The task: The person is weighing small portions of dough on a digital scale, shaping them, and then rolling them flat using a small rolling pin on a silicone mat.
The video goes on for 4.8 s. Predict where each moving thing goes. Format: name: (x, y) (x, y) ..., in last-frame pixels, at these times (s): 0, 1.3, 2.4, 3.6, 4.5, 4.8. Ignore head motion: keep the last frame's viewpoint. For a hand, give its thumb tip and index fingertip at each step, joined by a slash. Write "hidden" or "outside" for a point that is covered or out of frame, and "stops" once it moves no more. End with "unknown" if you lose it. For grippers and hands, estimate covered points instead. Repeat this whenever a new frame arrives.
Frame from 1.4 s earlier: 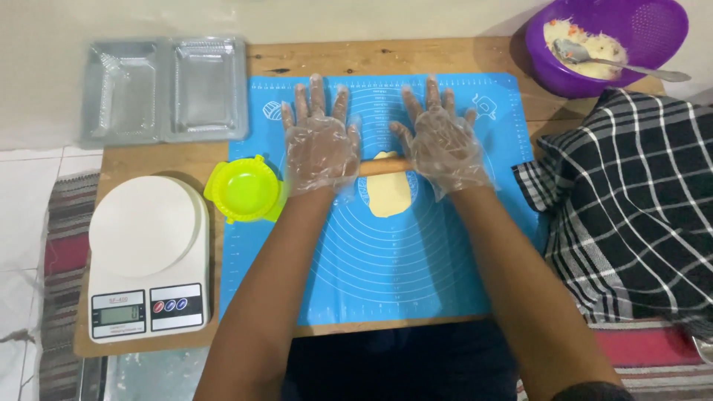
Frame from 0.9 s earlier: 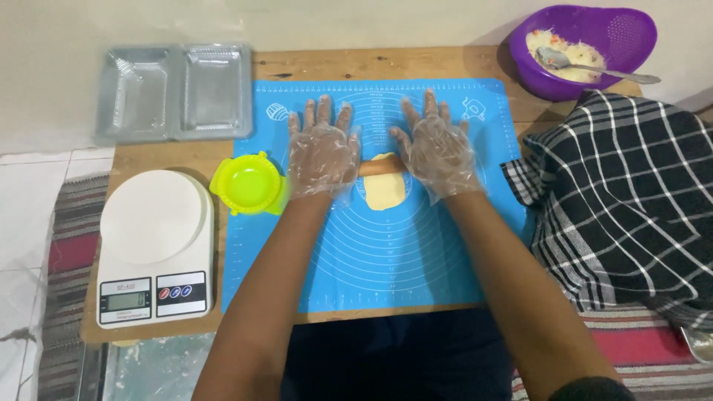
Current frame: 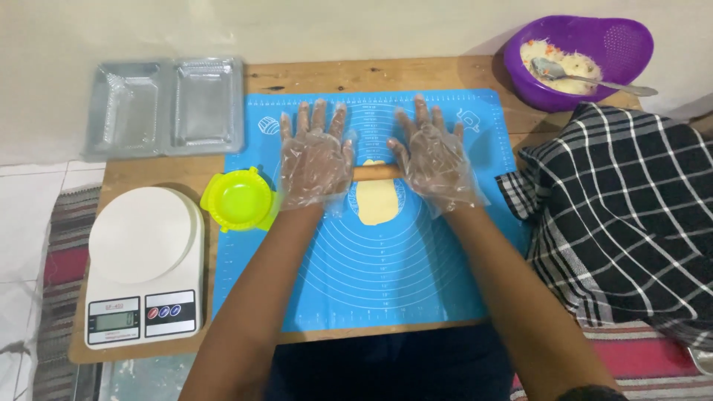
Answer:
wooden rolling pin: (378, 173) (387, 211) (381, 218) (378, 216) (380, 205) (381, 204)
left hand: (347, 143)/(342, 109) (360, 214)/(368, 187) (353, 222)/(342, 194) (347, 217)/(341, 180) (357, 203)/(343, 173) (358, 198)/(350, 171)
right hand: (386, 139)/(396, 113) (400, 237)/(409, 193) (404, 229)/(410, 191) (394, 232)/(400, 190) (398, 198)/(394, 169) (400, 207)/(401, 175)

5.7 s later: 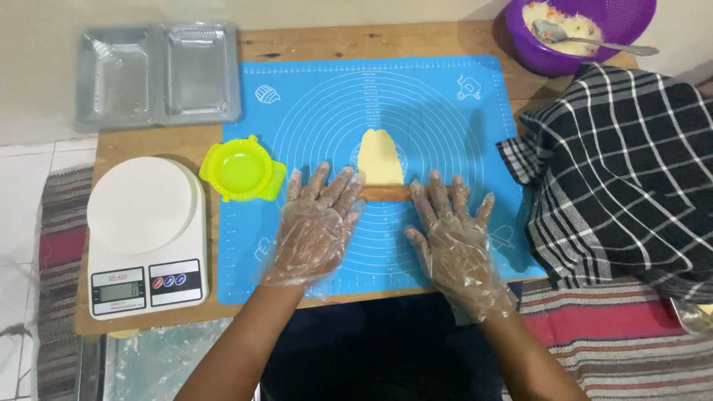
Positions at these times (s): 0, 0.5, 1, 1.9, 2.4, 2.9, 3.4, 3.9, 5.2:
wooden rolling pin: (388, 193) (382, 161) (373, 137) (377, 140) (370, 127) (372, 128) (382, 145) (396, 172) (380, 201)
left hand: (360, 208)/(360, 182) (363, 144)/(347, 120) (345, 106)/(331, 82) (351, 114)/(342, 88) (339, 90)/(330, 66) (343, 89)/(335, 57) (368, 136)/(360, 107) (367, 183)/(376, 158) (341, 180)/(343, 160)
right hand: (406, 228)/(413, 186) (399, 145)/(402, 118) (376, 93)/(380, 66) (381, 97)/(389, 63) (381, 72)/(392, 40) (385, 76)/(393, 45) (391, 136)/(395, 106) (405, 205)/(416, 158) (417, 221)/(402, 198)

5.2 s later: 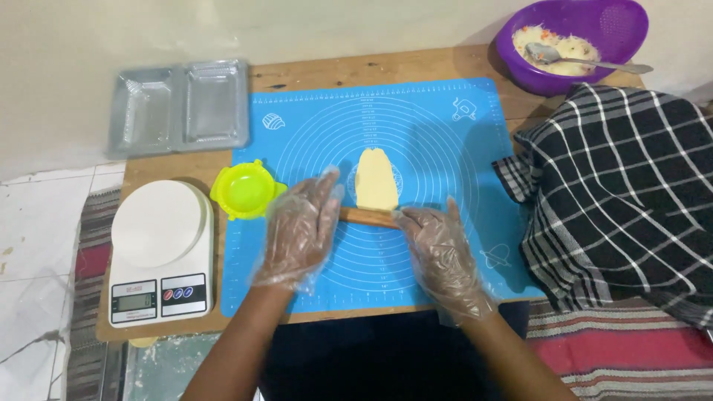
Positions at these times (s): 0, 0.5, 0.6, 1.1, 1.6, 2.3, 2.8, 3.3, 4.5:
wooden rolling pin: (373, 218) (440, 198) (457, 182) (472, 172) (471, 172) (473, 185) (473, 185) (467, 178) (375, 175)
left hand: (332, 199)/(337, 180) (364, 146)/(353, 131) (378, 150)/(364, 139) (374, 153)/(374, 156) (368, 157)/(377, 157) (363, 161)/(365, 157) (342, 175)/(345, 178) (335, 197)/(335, 173) (350, 155)/(345, 130)
right hand: (412, 239)/(397, 216) (467, 233)/(469, 214) (481, 222)/(486, 198) (484, 204)/(492, 186) (482, 208)/(487, 193) (395, 199)/(399, 184) (401, 183)/(399, 174) (451, 182)/(459, 166) (398, 159)/(414, 139)

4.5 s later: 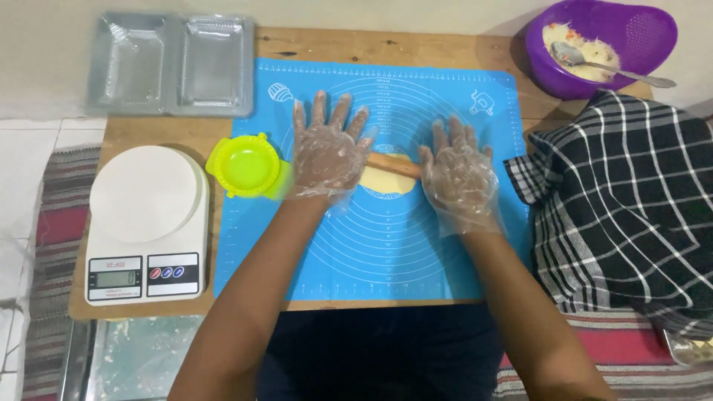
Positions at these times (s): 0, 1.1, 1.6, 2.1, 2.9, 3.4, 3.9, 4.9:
wooden rolling pin: (393, 165) (382, 193) (388, 193) (385, 168) (380, 181) (378, 190) (381, 195) (385, 192)
left hand: (369, 141)/(364, 113) (346, 193)/(350, 159) (347, 183)/(346, 163) (355, 153)/(347, 138) (344, 168)/(340, 134) (340, 190)/(338, 152) (339, 216)/(338, 175) (330, 189)/(337, 172)
right hand: (418, 150)/(435, 130) (409, 206)/(421, 169) (422, 212)/(434, 192) (418, 174)/(429, 157) (414, 175)/(427, 144) (412, 189)/(422, 154) (413, 206)/(420, 166) (423, 210)/(424, 190)

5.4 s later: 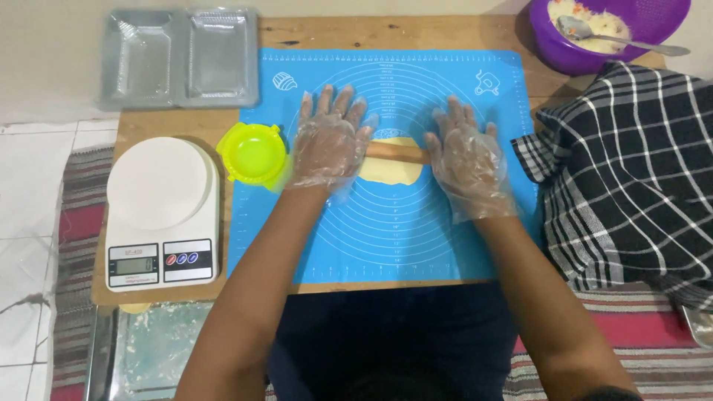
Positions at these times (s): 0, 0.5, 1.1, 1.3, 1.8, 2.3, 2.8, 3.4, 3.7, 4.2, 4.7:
wooden rolling pin: (396, 153) (395, 165) (396, 185) (392, 185) (383, 150) (383, 145) (384, 162) (387, 177) (390, 182) (390, 181) (403, 168)
left hand: (369, 128)/(362, 109) (365, 149)/(368, 119) (348, 187)/(358, 153) (342, 185)/(349, 161) (344, 160)/(339, 141) (350, 137)/(341, 110) (348, 168)/(341, 132) (347, 210)/(346, 168) (349, 223)/(348, 181) (348, 178)/(350, 171) (380, 151)/(374, 126)
right hand: (425, 137)/(437, 120) (415, 172)/(433, 139) (408, 219)/(425, 174) (423, 210)/(427, 177) (423, 163)/(425, 141) (410, 132)/(420, 106) (415, 165)/(421, 129) (418, 199)/(424, 155) (420, 212)/(426, 166) (440, 194)/(425, 168) (427, 165)/(446, 136)

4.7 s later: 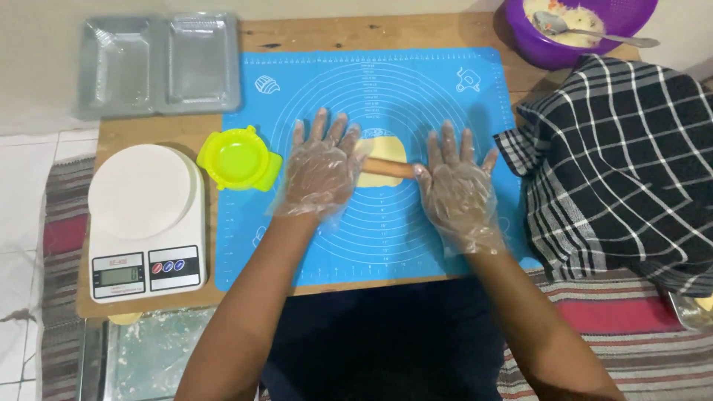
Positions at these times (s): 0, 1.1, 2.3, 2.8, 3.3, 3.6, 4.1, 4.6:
wooden rolling pin: (388, 168) (383, 133) (381, 159) (385, 146) (390, 136) (387, 144) (381, 170) (373, 147)
left hand: (364, 152)/(357, 128) (351, 102)/(332, 74) (353, 137)/(340, 106) (366, 99)/(360, 64) (372, 78)/(360, 43) (363, 108)/(354, 75) (347, 154)/(339, 129) (337, 109)/(325, 81)
right hand: (411, 165)/(429, 135) (400, 87)/(409, 61) (405, 151)/(416, 117) (415, 124)/(432, 89) (414, 101)/(437, 69) (409, 158)/(412, 134) (404, 182)/(409, 160) (393, 121)/(404, 86)

